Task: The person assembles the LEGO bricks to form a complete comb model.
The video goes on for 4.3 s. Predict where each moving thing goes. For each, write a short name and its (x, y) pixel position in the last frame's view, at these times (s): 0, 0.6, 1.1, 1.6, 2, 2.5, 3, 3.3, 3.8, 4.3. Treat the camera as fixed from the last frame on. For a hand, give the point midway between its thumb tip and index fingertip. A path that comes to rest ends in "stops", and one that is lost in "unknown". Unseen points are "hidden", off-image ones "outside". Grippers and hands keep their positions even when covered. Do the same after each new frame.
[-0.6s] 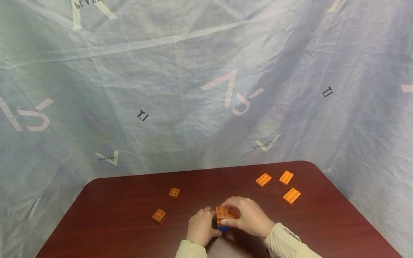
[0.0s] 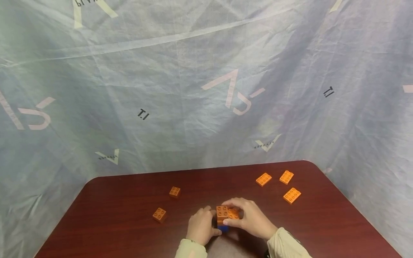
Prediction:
right hand: (222, 214) (238, 207) (258, 196) (282, 190) (295, 189) (300, 190) (296, 193) (295, 194) (291, 196) (291, 196)

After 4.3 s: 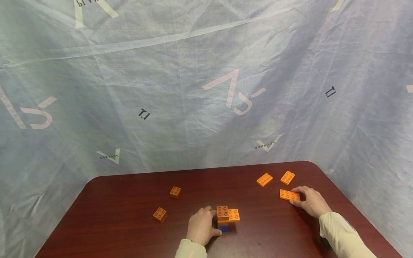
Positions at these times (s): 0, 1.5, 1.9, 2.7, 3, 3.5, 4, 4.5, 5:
flat orange 2x4 LEGO plate: (290, 196) (265, 189) (253, 192) (232, 204) (229, 207) stops
right hand: (292, 197) (266, 189) (254, 192) (233, 206) (229, 209) stops

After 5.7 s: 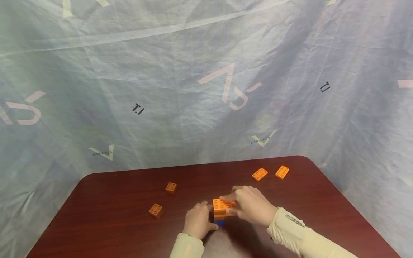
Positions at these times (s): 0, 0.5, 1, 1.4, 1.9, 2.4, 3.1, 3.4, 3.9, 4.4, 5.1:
brown-orange 2x2 LEGO brick: (156, 211) (156, 211) (156, 211) (156, 211) (156, 211) (156, 211) (156, 211) (156, 209) (157, 210) (166, 200) (185, 191)
left hand: (216, 220) (217, 220) (217, 220) (216, 221) (215, 221) (193, 211) (158, 209) (159, 211) (157, 212) (167, 202) (187, 192)
right hand: (224, 205) (224, 206) (222, 207) (217, 209) (217, 211) (217, 210) (215, 206) stops

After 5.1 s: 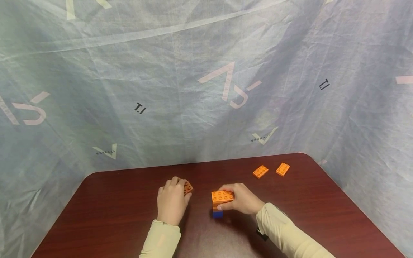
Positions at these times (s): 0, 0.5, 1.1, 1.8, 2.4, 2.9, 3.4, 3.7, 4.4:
brown-orange 2x2 LEGO brick: (187, 188) (201, 188) (216, 191) stops
left hand: (189, 189) (204, 189) (217, 193) (221, 195) stops

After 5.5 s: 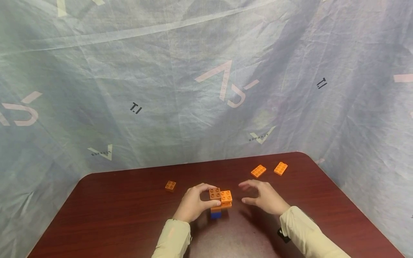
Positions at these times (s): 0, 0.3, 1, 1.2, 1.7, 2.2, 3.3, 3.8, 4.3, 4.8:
flat orange 2x4 LEGO plate: (258, 171) (258, 171) (258, 171) (258, 171) (257, 171) (258, 176) (251, 178) (244, 176) (233, 177) (221, 184)
right hand: (241, 194) (251, 188) (265, 176) (264, 174) (260, 171) (259, 177) (252, 179) (245, 177) (233, 179) (221, 184)

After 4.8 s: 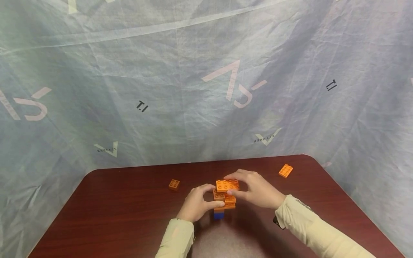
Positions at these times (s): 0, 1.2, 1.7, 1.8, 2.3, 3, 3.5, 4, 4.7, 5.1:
left hand: (222, 197) (222, 196) (222, 197) (222, 197) (222, 197) (224, 197) (225, 197) (224, 197) (221, 201) (207, 203)
right hand: (226, 185) (221, 191) (223, 193) (223, 194) (223, 193) (224, 194) (224, 194) (221, 196) (220, 194) (219, 191)

